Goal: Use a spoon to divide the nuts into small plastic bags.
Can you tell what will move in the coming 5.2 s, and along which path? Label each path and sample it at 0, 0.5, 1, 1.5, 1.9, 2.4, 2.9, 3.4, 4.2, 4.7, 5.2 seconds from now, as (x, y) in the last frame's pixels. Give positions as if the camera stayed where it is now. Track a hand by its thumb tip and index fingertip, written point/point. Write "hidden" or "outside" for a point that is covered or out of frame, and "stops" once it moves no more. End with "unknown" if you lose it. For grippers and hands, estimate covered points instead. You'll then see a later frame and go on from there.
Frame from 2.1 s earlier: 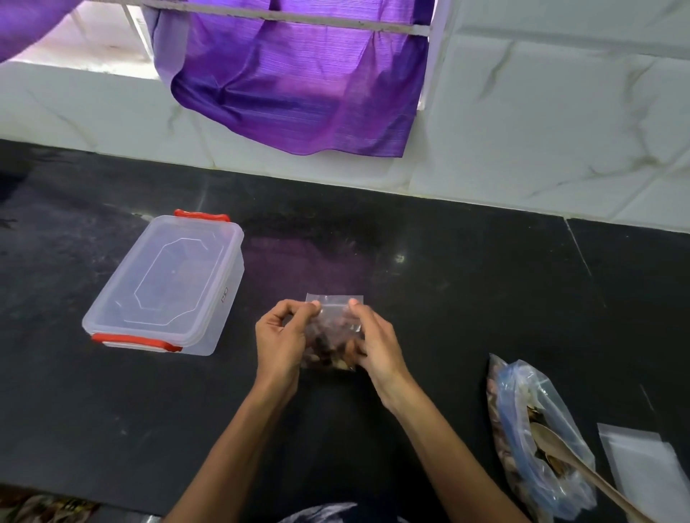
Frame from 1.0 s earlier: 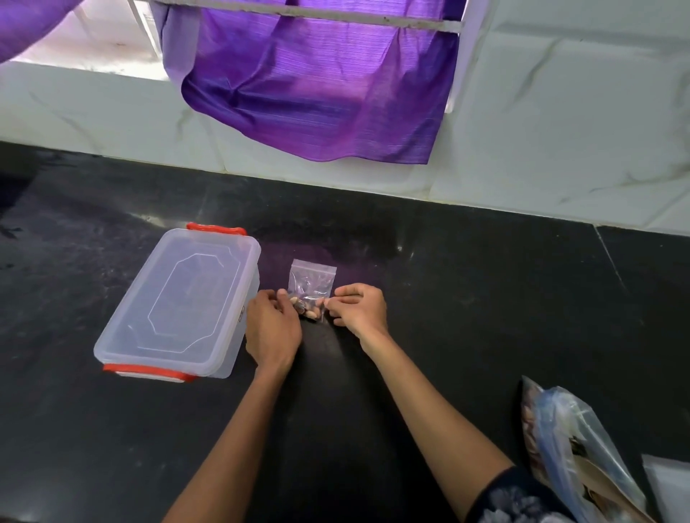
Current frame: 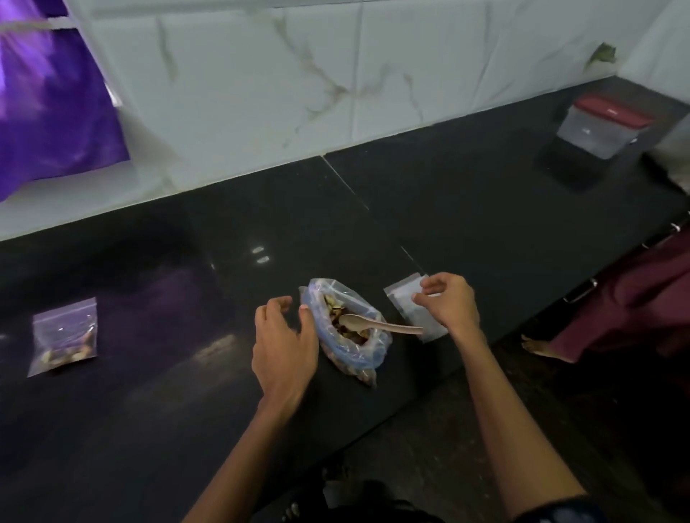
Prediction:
small clear zip bag: (416, 307) (424, 306) (427, 300) (309, 284) (280, 306) (273, 309) (278, 315) (266, 312) (265, 313) (258, 313) (256, 317)
left hand: (306, 301)/(290, 295) (305, 298)/(290, 294) (281, 308)/(265, 304) (266, 276)/(289, 301) (259, 300)/(272, 303) (279, 309)/(277, 296) (259, 309)/(270, 307) (262, 305)/(262, 295) (243, 301)/(249, 305) (284, 332)/(266, 278) (280, 331)/(262, 284)
right hand: (413, 295)/(421, 284) (418, 303)/(433, 304) (438, 293)/(436, 288) (312, 287)/(309, 283) (277, 329)/(271, 291) (265, 291)/(259, 301) (260, 300)/(258, 306) (259, 303)/(256, 307) (282, 307)/(283, 293) (264, 307)/(247, 294) (265, 307)/(249, 306)

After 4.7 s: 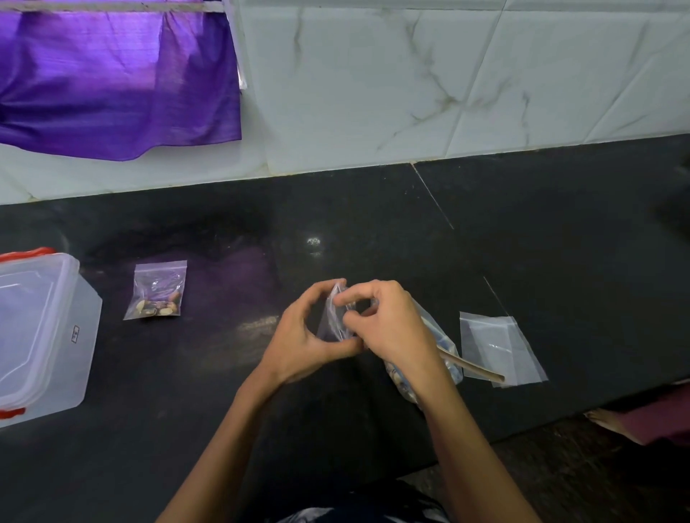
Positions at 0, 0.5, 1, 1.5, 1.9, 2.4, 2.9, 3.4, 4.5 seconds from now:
small clear zip bag: (335, 316) (332, 320) (332, 337) (326, 346) (341, 365) (360, 368) (364, 354) (373, 333) (368, 328)
wooden spoon: (464, 363) (464, 363) (464, 363) (464, 363) (464, 363) (464, 363) (453, 357) (458, 350) (442, 341)
left hand: (365, 345)/(352, 283) (359, 342)/(348, 289) (360, 352)/(347, 311) (367, 360)/(331, 305) (375, 370)/(356, 323) (393, 377)/(372, 329) (397, 366)/(371, 324) (405, 341)/(384, 301) (396, 335)/(377, 300)
right hand: (345, 313)/(331, 295) (346, 313)/(329, 308) (314, 355)/(330, 361) (311, 346)/(318, 347) (337, 352)/(342, 372) (363, 354)/(356, 343) (455, 356)/(458, 344) (448, 339)/(442, 353) (440, 333)/(429, 346)

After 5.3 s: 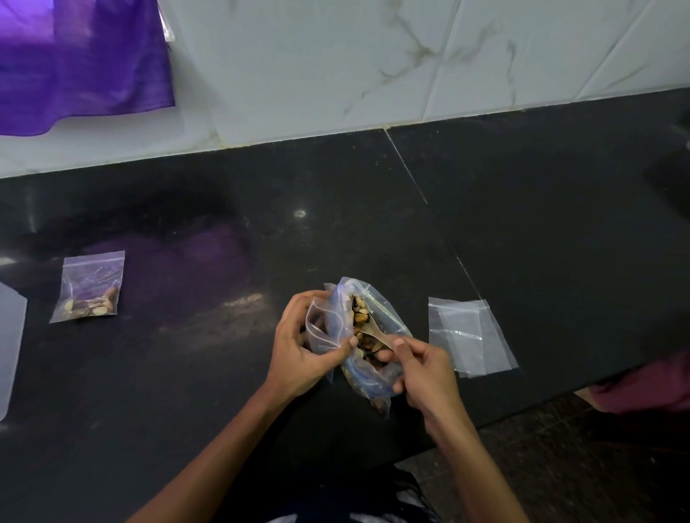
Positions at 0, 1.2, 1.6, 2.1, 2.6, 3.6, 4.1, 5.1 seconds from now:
small clear zip bag: (325, 327) (329, 333) (326, 333) (316, 345) (319, 332) (316, 328) (325, 330) (319, 333)
wooden spoon: (388, 341) (397, 337) (353, 335) (422, 342) (395, 334) (407, 345) (385, 333) (408, 345)
left hand: (354, 334)/(333, 296) (362, 340)/(342, 314) (364, 342)/(330, 295) (354, 345)/(329, 317) (356, 332)/(338, 305) (353, 329)/(331, 302) (358, 331)/(338, 312) (355, 337)/(333, 296)
right hand: (395, 337)/(381, 333) (428, 342)/(408, 333) (363, 364)/(355, 326) (428, 336)/(426, 326) (401, 323)/(393, 326) (424, 348)/(413, 342) (404, 337)/(395, 320) (402, 332)/(400, 343)

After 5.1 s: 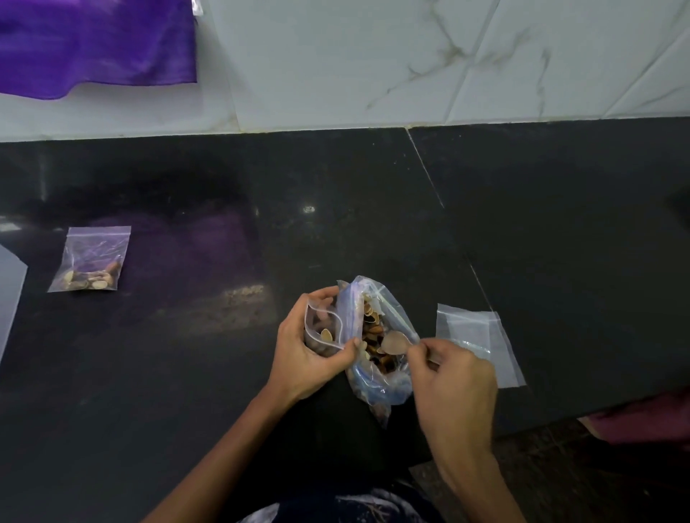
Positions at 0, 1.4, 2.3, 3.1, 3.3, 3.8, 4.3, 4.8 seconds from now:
small clear zip bag: (323, 329) (318, 319) (323, 321) (314, 327) (310, 330) (236, 357) (189, 367) (166, 339)
wooden spoon: (415, 350) (414, 339) (351, 322) (415, 338) (421, 336) stops
left hand: (360, 337)/(340, 292) (358, 324)/(337, 299) (360, 327)/(335, 293) (361, 337)/(311, 304) (346, 334)/(292, 307) (216, 319)/(232, 317) (159, 326)/(174, 335) (152, 302)/(162, 303)
right hand: (411, 336)/(406, 348) (432, 345)/(420, 335) (364, 357)/(355, 322) (426, 329)/(453, 308) (316, 365)/(324, 306) (229, 313)/(227, 310) (178, 313)/(168, 328) (181, 288)/(168, 301)

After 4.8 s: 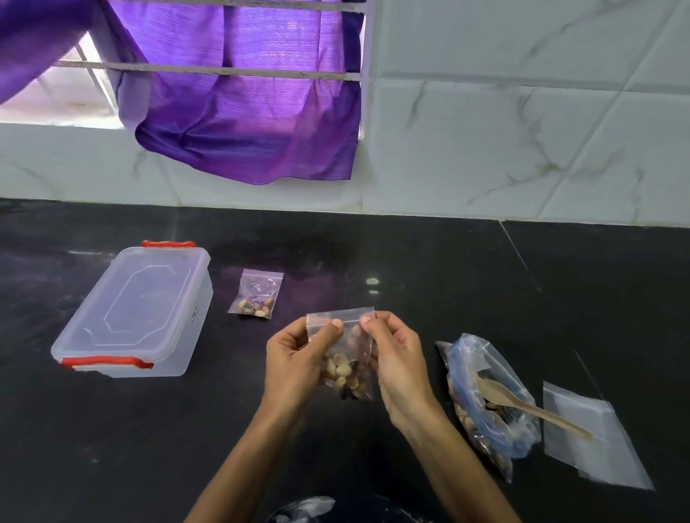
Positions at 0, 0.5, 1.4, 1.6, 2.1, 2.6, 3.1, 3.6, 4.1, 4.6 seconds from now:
small clear zip bag: (343, 354) (345, 346) (340, 335) (309, 328) (263, 320) stops
left hand: (340, 324)/(345, 326) (332, 316)/(323, 335) (312, 311)/(321, 339) (281, 310)/(287, 332) (233, 289)/(238, 298) (231, 324)/(225, 303) (303, 302)/(305, 298) (505, 362)/(496, 367) (515, 363)/(503, 366) (488, 363)/(472, 362)
right hand: (358, 318)/(352, 325) (360, 312)/(354, 320) (367, 306)/(357, 337) (331, 304)/(322, 329) (281, 285)/(274, 308) (284, 288)/(288, 296) (378, 289)/(375, 301) (630, 392)/(621, 401) (591, 431)/(613, 440) (634, 438)/(629, 433)

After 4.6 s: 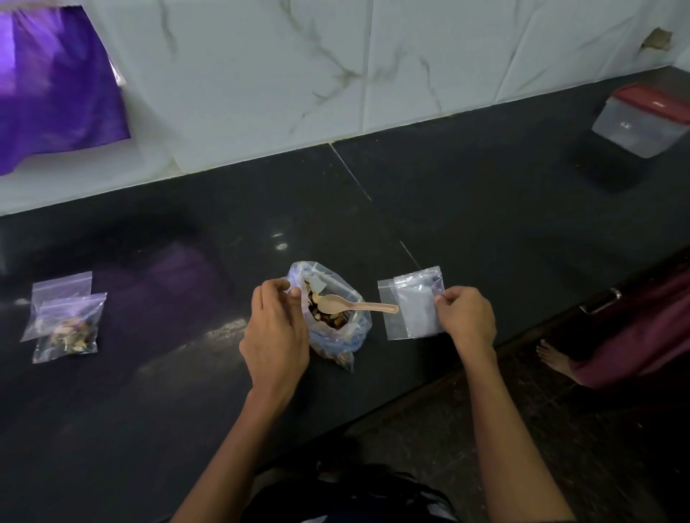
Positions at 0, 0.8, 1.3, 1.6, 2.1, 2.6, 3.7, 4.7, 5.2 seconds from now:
small clear zip bag: (419, 302) (233, 276) (222, 278) (234, 276) (227, 288) (230, 309) (227, 305) (228, 309) (216, 312)
left hand: (294, 284)/(290, 288) (209, 264)/(231, 283) (209, 281)/(215, 278) (234, 284)/(230, 262) (226, 284)/(226, 278) (219, 293)/(225, 287) (222, 310)/(204, 302) (256, 336)/(227, 274) (242, 318)/(225, 271)
right hand: (442, 295)/(442, 292) (245, 298)/(239, 289) (220, 298)/(213, 277) (216, 264)/(212, 271) (204, 275)/(209, 279) (213, 295)/(210, 301) (240, 293)/(231, 293) (238, 306)/(251, 299) (207, 297)/(211, 300)

